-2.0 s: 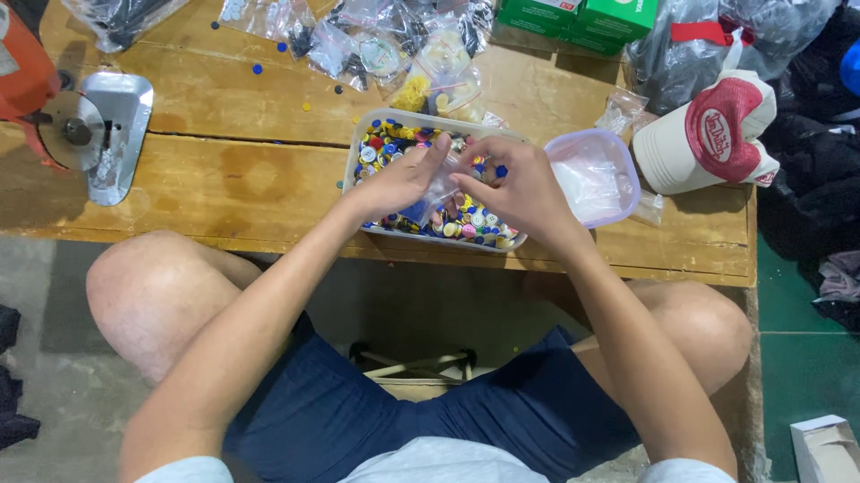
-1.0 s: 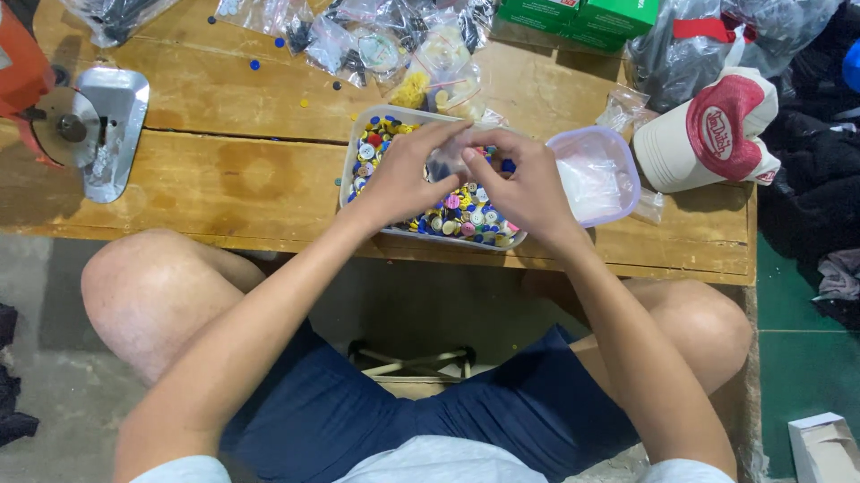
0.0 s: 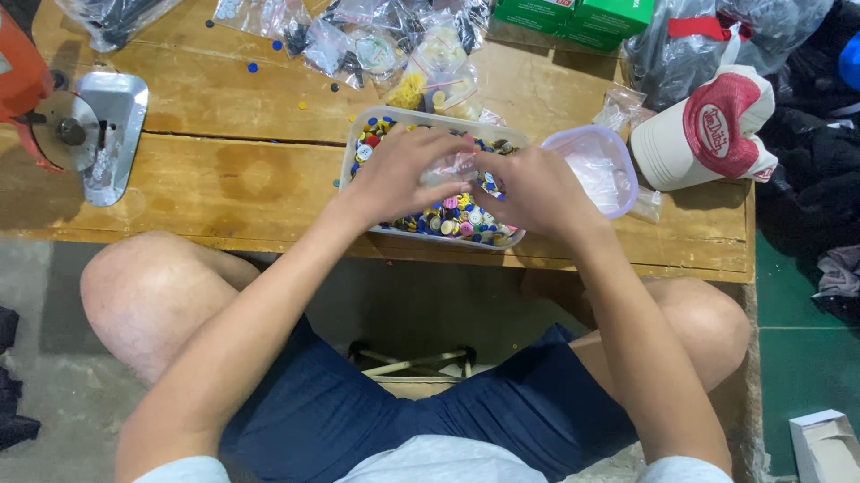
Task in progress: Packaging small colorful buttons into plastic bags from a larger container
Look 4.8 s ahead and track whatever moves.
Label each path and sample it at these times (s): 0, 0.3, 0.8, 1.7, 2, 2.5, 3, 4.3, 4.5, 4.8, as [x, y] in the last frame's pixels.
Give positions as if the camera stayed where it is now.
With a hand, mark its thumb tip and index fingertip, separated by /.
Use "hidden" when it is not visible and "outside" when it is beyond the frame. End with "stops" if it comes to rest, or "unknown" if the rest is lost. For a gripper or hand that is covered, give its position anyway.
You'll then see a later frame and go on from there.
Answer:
small clear zip bag with blue buttons: [450, 170] [452, 183] [445, 170] [446, 167] [446, 168] [445, 167] [445, 164] [417, 126] [419, 135] [425, 137]
few blue buttons: hidden hidden [506, 170] [479, 162] [480, 164] hidden hidden hidden hidden hidden
left hand: [468, 189]/[481, 146] [469, 194]/[499, 153] [461, 197]/[466, 149] [459, 191]/[465, 146] [457, 195]/[464, 149] [459, 195]/[463, 154] [467, 178]/[465, 147] [440, 121]/[431, 105] [428, 126]/[437, 114] [434, 136]/[443, 126]
right hand: [479, 189]/[479, 173] [476, 196]/[485, 187] [502, 159]/[485, 144] [470, 172]/[470, 134] [477, 170]/[469, 139] [474, 167]/[467, 139] [471, 167]/[467, 142] [472, 171]/[467, 170] [488, 159]/[478, 144] [477, 171]/[477, 161]

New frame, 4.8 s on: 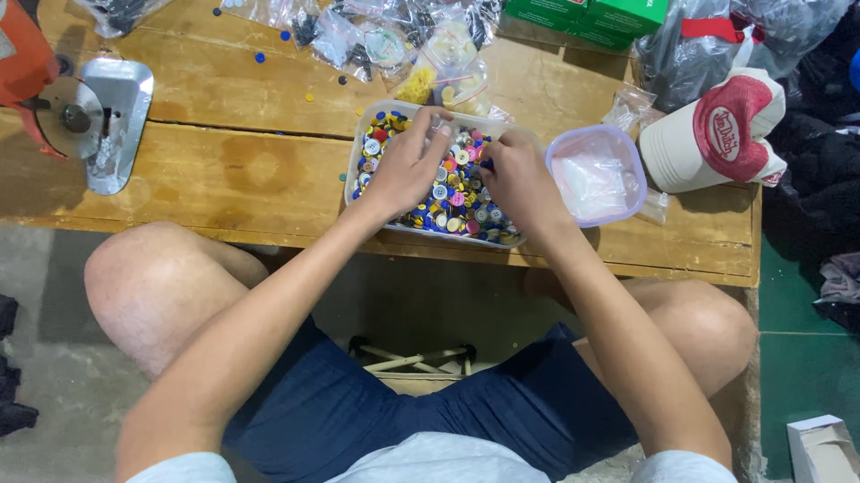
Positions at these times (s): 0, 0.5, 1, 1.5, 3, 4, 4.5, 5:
small clear zip bag with blue buttons: [437, 133] [446, 145] [437, 146] [439, 143] [446, 168] [436, 157] [434, 168] [437, 173]
blue button: hidden hidden hidden [479, 135] [448, 158] hidden hidden hidden
left hand: [446, 132]/[455, 122] [457, 146]/[462, 134] [461, 159]/[463, 148] [463, 151]/[465, 138] [469, 188]/[459, 173] [447, 168]/[435, 156] [444, 185]/[444, 169] [442, 189]/[451, 169]
right hand: [486, 169]/[486, 158] [486, 174]/[486, 168] [462, 165]/[468, 156] [480, 141]/[480, 134] [460, 165]/[450, 159] [473, 180]/[460, 176] [462, 188]/[452, 176] [461, 201]/[457, 184]

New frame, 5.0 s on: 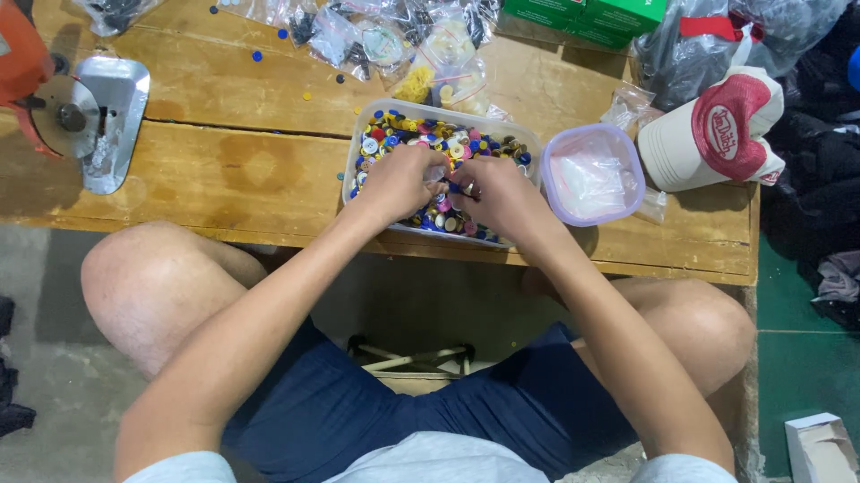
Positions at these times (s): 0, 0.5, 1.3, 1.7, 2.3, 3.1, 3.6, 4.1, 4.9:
small clear zip bag with blue buttons: [435, 172] [432, 168] [445, 186] [443, 178] [444, 179] [433, 157] [435, 158] [439, 162] [442, 162]
left hand: [441, 187]/[449, 167] [437, 174]/[442, 163] [451, 195]/[458, 171] [435, 189]/[446, 173] [443, 185]/[452, 178] [451, 154]/[459, 148] [464, 170]/[462, 122] [459, 174]/[464, 133] [470, 195]/[479, 121]
right hand: [459, 200]/[456, 183] [475, 168]/[470, 159] [472, 176]/[461, 174] [480, 165]/[474, 159] [473, 173]/[468, 167] [462, 159]/[463, 146] [450, 158]/[445, 145] [465, 167]/[436, 151] [450, 157]/[454, 157]

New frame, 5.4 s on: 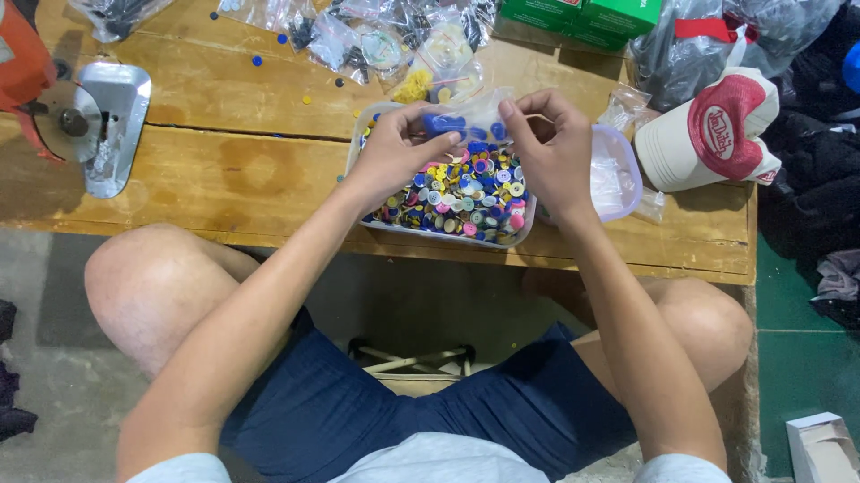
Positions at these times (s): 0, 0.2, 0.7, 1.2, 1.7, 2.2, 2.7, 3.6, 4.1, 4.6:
small clear zip bag with blue buttons: [465, 121] [451, 126] [445, 126] [453, 131] [449, 143] [452, 145] [462, 148] [466, 147] stops
left hand: [459, 139]/[458, 117] [457, 144]/[447, 118] [454, 145]/[452, 121] [459, 149]/[462, 129] [452, 157]/[456, 134] [474, 169]/[469, 140] [469, 133]/[484, 141] [476, 166]/[483, 115] stops
right hand: [504, 105]/[511, 121] [487, 117]/[494, 125] [478, 128]/[488, 130] [494, 138]/[474, 135] [476, 168]/[474, 153] [478, 137]/[481, 129] [486, 127]/[491, 119] stops

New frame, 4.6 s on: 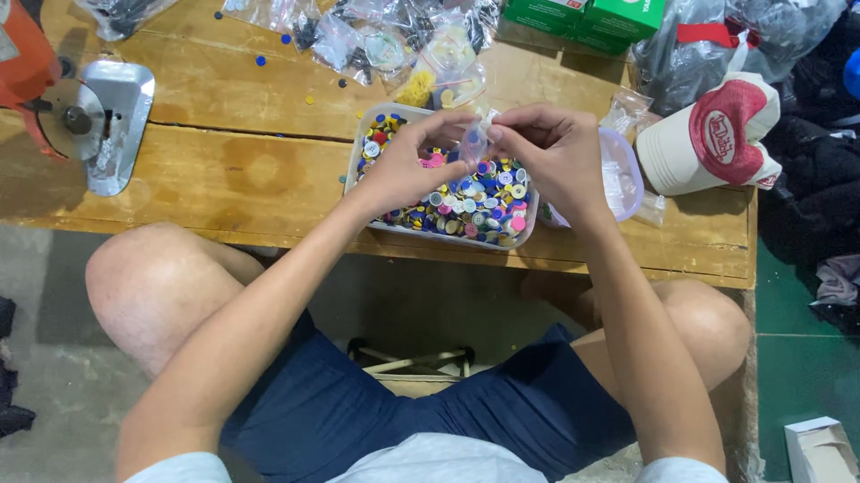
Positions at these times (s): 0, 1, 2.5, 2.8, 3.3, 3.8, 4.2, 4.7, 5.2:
small clear zip bag with blue buttons: [473, 145] [438, 135] [426, 120] [437, 131] [447, 150] [445, 153] [448, 150] [466, 134] [468, 143]
left hand: [473, 167]/[481, 112] [453, 116]/[463, 118] [463, 131]/[461, 128] [447, 114]/[463, 123] [471, 161]/[472, 136] [471, 173]/[458, 151] [475, 170]/[467, 152] [462, 164]/[464, 142] [457, 161]/[467, 130]
right hand: [487, 131]/[494, 117] [472, 159]/[468, 145] [477, 130]/[478, 117] [490, 119]/[493, 105] [485, 126]/[485, 108] [460, 143]/[449, 130] [471, 138]/[464, 129] [501, 113]/[496, 123] [499, 154]/[487, 159]

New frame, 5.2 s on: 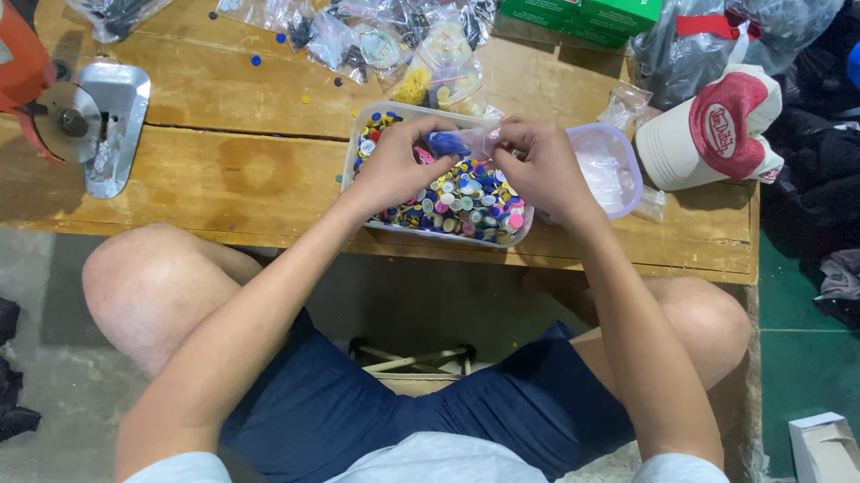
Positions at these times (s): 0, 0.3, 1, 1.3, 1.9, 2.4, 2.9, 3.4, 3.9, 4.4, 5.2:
small clear zip bag with blue buttons: [464, 141] [460, 144] [420, 117] [421, 120] [420, 116] [413, 109] [412, 110] [423, 173] [419, 180] [420, 175] [415, 184]
left hand: [453, 159]/[462, 128] [451, 158]/[461, 129] [445, 143]/[427, 110] [443, 129]/[436, 110] [457, 120]/[419, 65] [446, 110]/[393, 70] [432, 98]/[432, 102] [427, 194]/[426, 162] [411, 196]/[424, 171] [415, 190]/[421, 171] [399, 201]/[419, 175]
right hand: [495, 151]/[483, 156] [480, 160]/[472, 156] [503, 145]/[501, 129] [475, 171]/[475, 151] [466, 205]/[462, 200] [475, 196]/[474, 199] [471, 163]/[453, 153] [441, 204]/[436, 195] [446, 196]/[440, 191] [441, 204]/[436, 187] [451, 193]/[450, 188]

